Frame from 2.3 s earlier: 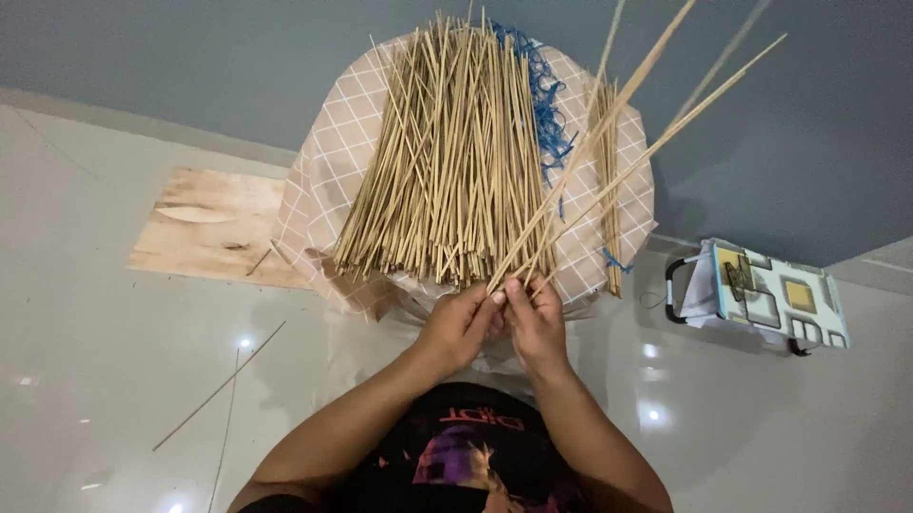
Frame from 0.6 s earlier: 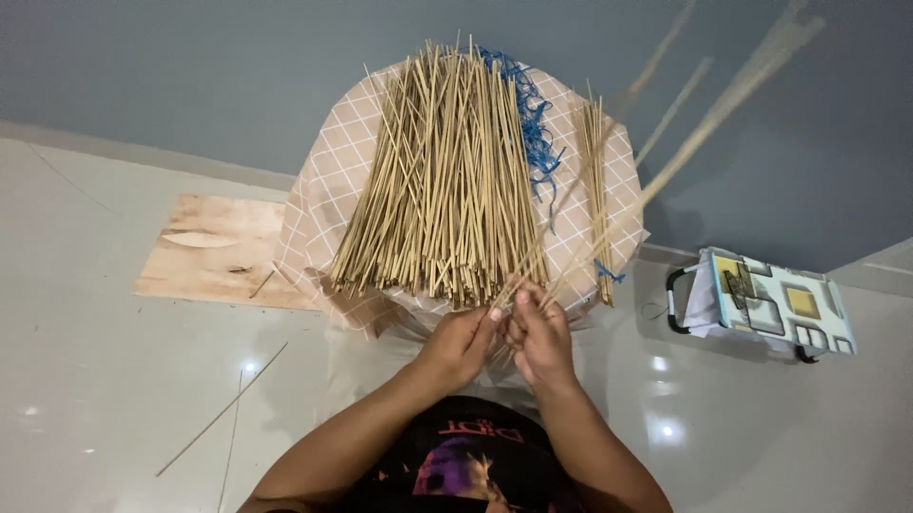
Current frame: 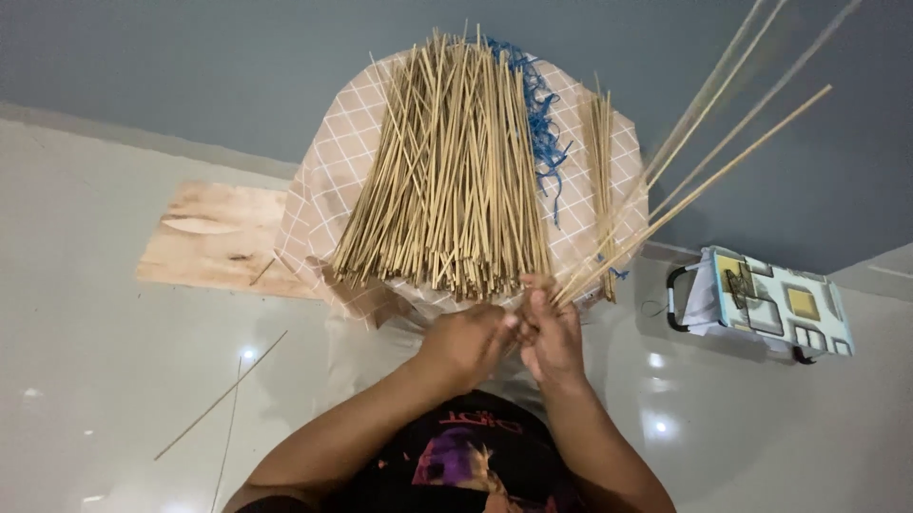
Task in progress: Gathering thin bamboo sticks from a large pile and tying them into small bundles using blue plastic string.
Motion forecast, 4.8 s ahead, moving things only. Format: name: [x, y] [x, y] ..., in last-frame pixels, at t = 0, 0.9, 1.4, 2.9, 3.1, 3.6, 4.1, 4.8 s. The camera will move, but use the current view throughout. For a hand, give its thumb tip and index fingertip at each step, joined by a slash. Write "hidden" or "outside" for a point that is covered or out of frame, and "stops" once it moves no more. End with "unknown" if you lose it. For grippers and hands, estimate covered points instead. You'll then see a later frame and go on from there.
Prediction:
bundle of thin bamboo sticks: [671, 185] [674, 135] [706, 142] [718, 161] [721, 155] [728, 157] [665, 154] [672, 168]
few thin bamboo sticks: hidden hidden hidden [364, 118] [360, 115] [322, 88] [560, 162] [539, 155]
left hand: [508, 324]/[499, 337] [366, 227]/[350, 229] [358, 228]/[346, 227] [314, 198]/[303, 208] [315, 189]/[304, 198] [303, 181]/[298, 192] [490, 277]/[485, 296] [479, 285]/[486, 304]
right hand: [537, 289]/[526, 282] [597, 220]/[577, 239] [603, 224]/[580, 238] [608, 224]/[587, 237] [608, 223]/[587, 236] [605, 223]/[583, 237] [523, 250]/[503, 266] [542, 264]/[526, 270]

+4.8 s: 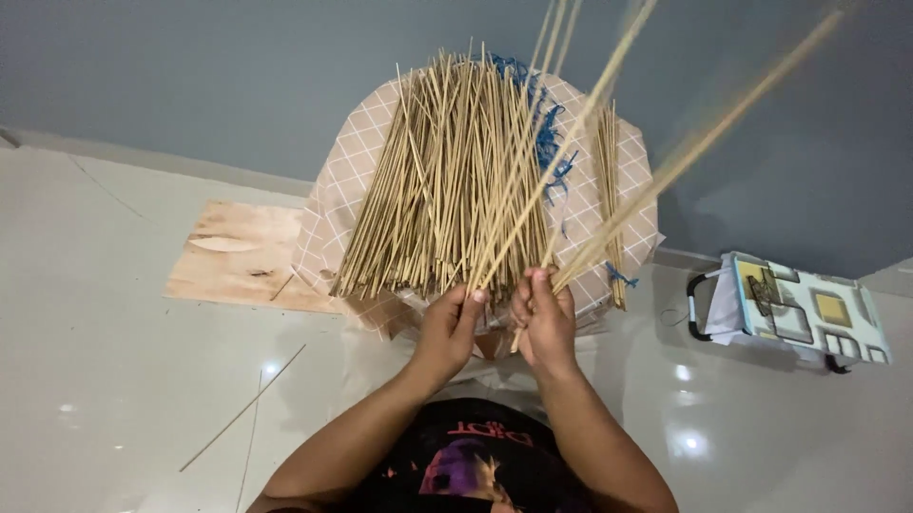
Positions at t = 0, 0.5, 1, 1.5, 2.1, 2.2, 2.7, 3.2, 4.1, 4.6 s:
bundle of thin bamboo sticks: [671, 171] [688, 195] [686, 199] [696, 220] [698, 188] [696, 190] [729, 208] [646, 201] [825, 302] [741, 304]
few thin bamboo sticks: [535, 164] [537, 189] [580, 186] [538, 163] [526, 170] [524, 171] [329, 134] [327, 149] [280, 165] [281, 174]
left hand: [479, 294]/[487, 312] [484, 295]/[485, 324] [501, 309]/[500, 328] [494, 305]/[498, 325] [479, 298]/[491, 315] [479, 301]/[492, 310] [370, 191]/[382, 187] [374, 191]/[381, 191] [333, 241]/[335, 244] [395, 272]/[393, 268]
right hand: [543, 271]/[528, 277] [529, 275]/[513, 284] [531, 281]/[529, 292] [531, 278]/[528, 288] [526, 285]/[522, 285] [524, 286]/[521, 283] [564, 334]/[561, 319] [553, 385]/[538, 369] [695, 334]/[696, 327] [658, 304]/[638, 286]

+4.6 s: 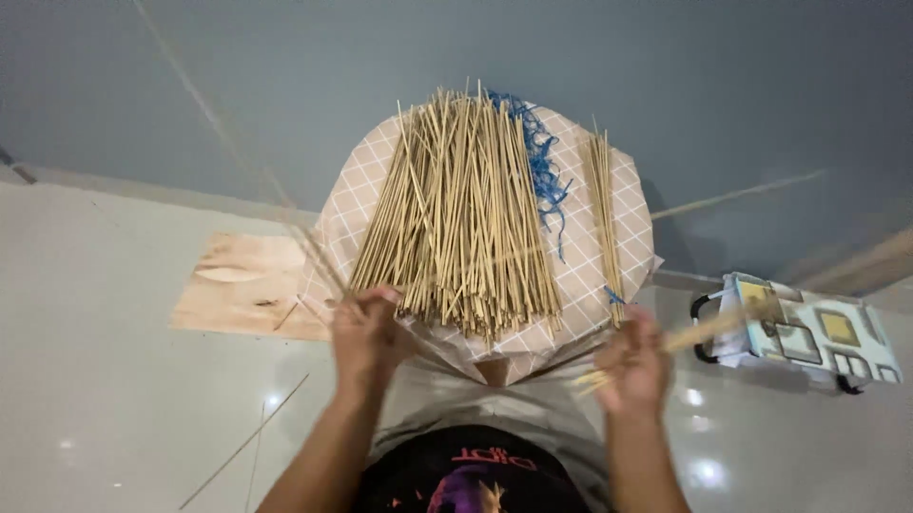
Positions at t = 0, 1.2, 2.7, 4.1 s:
bundle of thin bamboo sticks: [735, 321] [659, 255] [699, 223] [706, 208]
left hand: [394, 298]/[393, 294] [516, 378]/[513, 375] [339, 284]/[337, 287] [359, 267]/[374, 264]
right hand: [654, 323]/[633, 305] [537, 344]/[530, 357] [596, 255]/[577, 287] [601, 257]/[577, 274]

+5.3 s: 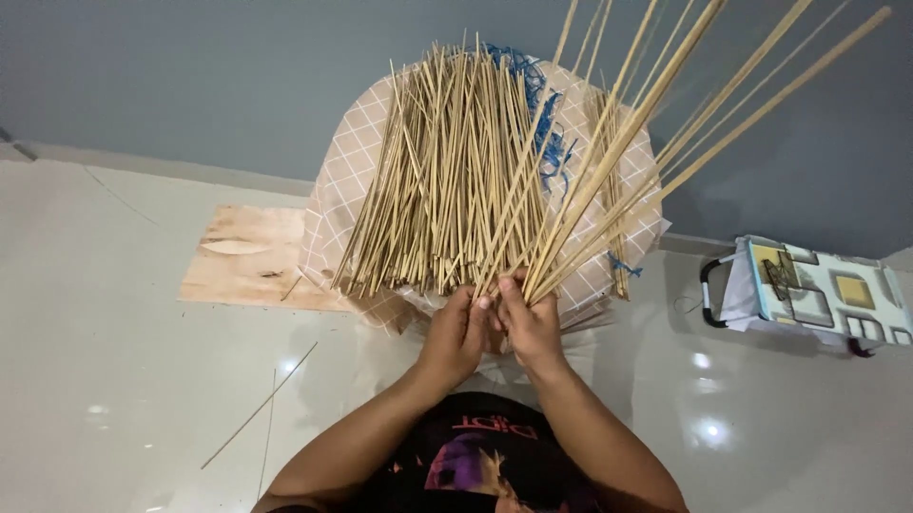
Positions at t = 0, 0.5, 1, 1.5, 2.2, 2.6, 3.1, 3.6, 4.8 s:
bundle of thin bamboo sticks: [635, 164] [641, 189] [670, 184] [661, 202] [680, 189] [453, 180] [323, 168] [302, 224] [293, 227]
few thin bamboo sticks: [535, 157] [513, 156] [547, 161] hidden hidden hidden hidden hidden hidden
left hand: [482, 300]/[492, 307] [479, 303]/[488, 312] [486, 306]/[496, 310] [483, 311]/[498, 316] [506, 332]/[497, 324] [506, 333]/[500, 283] [428, 228]/[438, 257] [412, 241]/[439, 288] [423, 261]/[451, 297]
right hand: [506, 282]/[505, 279] [518, 277]/[509, 276] [541, 272]/[523, 269] [530, 281]/[519, 288] [528, 284]/[512, 304] [453, 350]/[469, 358] [475, 315]/[483, 292] [482, 313]/[496, 276] [482, 331]/[488, 321]

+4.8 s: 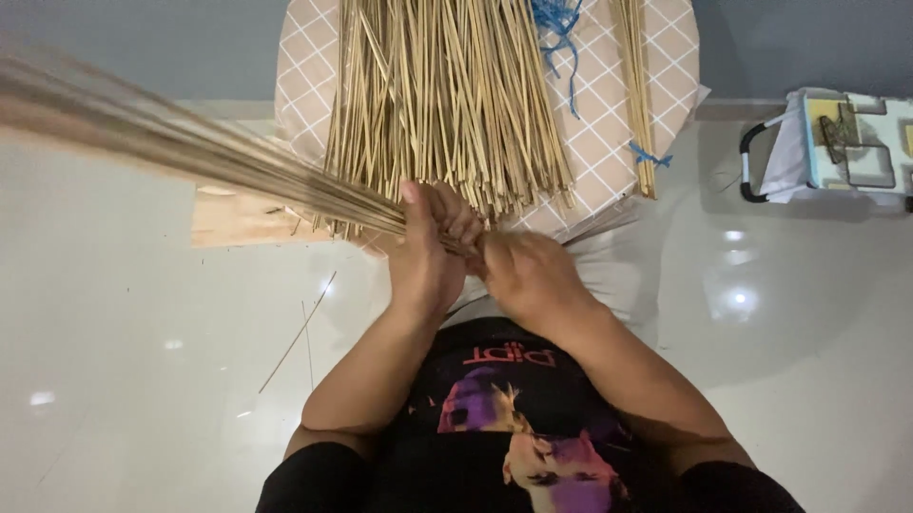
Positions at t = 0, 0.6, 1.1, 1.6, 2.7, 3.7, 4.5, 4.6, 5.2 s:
bundle of thin bamboo sticks: [242, 171] [261, 124] [231, 174] [267, 125] [182, 54] [227, 294] [285, 273] [333, 287] [366, 330]
left hand: [397, 192]/[437, 228] [445, 237]/[450, 244] [445, 203]/[464, 244] [473, 225]/[465, 265] [248, 77]/[277, 117] [453, 247]/[462, 300] [530, 296]/[526, 257] [492, 285]/[482, 262] [468, 276]/[450, 282]
right hand: [481, 260]/[486, 248] [481, 270]/[505, 302] [549, 210]/[512, 186] [463, 281]/[471, 308] [516, 240]/[511, 210] [467, 299]/[472, 199] [510, 286]/[504, 284] [512, 278]/[518, 273] [560, 63]/[554, 56]

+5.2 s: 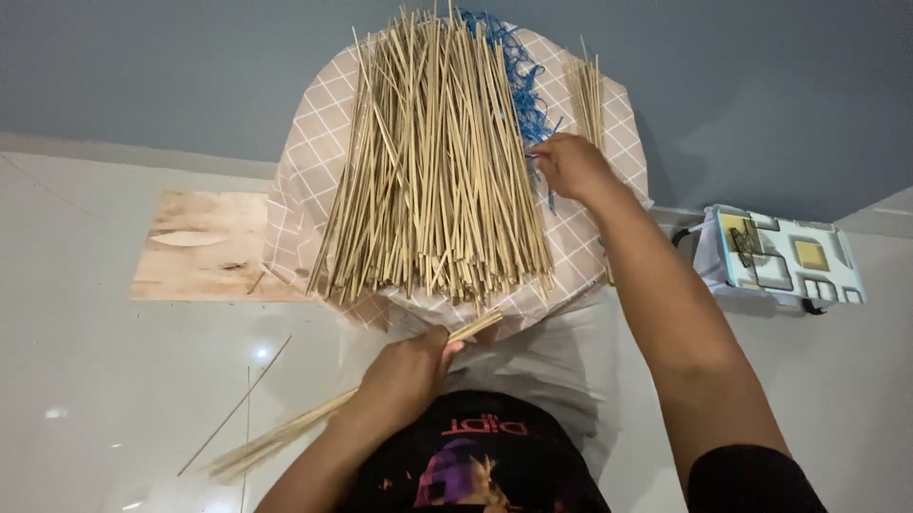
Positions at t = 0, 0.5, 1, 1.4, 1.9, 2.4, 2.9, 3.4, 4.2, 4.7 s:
bundle of thin bamboo sticks: [349, 399] [357, 392] [415, 379] [406, 361] [408, 355] [387, 376] [361, 375] [387, 391] [498, 225] [508, 224]
blue plastic string: [536, 154] [569, 128] [559, 296] [520, 320] [511, 320] [516, 351] [493, 340] [510, 356] [539, 374] [529, 326]
left hand: [457, 348]/[437, 352] [452, 348]/[439, 354] [502, 345]/[512, 364] [491, 318]/[521, 285] [488, 305]/[491, 332] [505, 357]/[517, 355] [478, 343]/[491, 314] [488, 383]/[483, 373] [538, 368]/[552, 352] [500, 344]/[511, 307]
right hand: [543, 162]/[537, 155] [587, 129]/[588, 126] [561, 250]/[555, 234] [548, 326]/[533, 322] [547, 367]/[534, 346] [590, 358]/[553, 349] [510, 357]/[490, 346] [519, 343]/[515, 322] [528, 368]/[533, 380] [511, 334]/[513, 327]

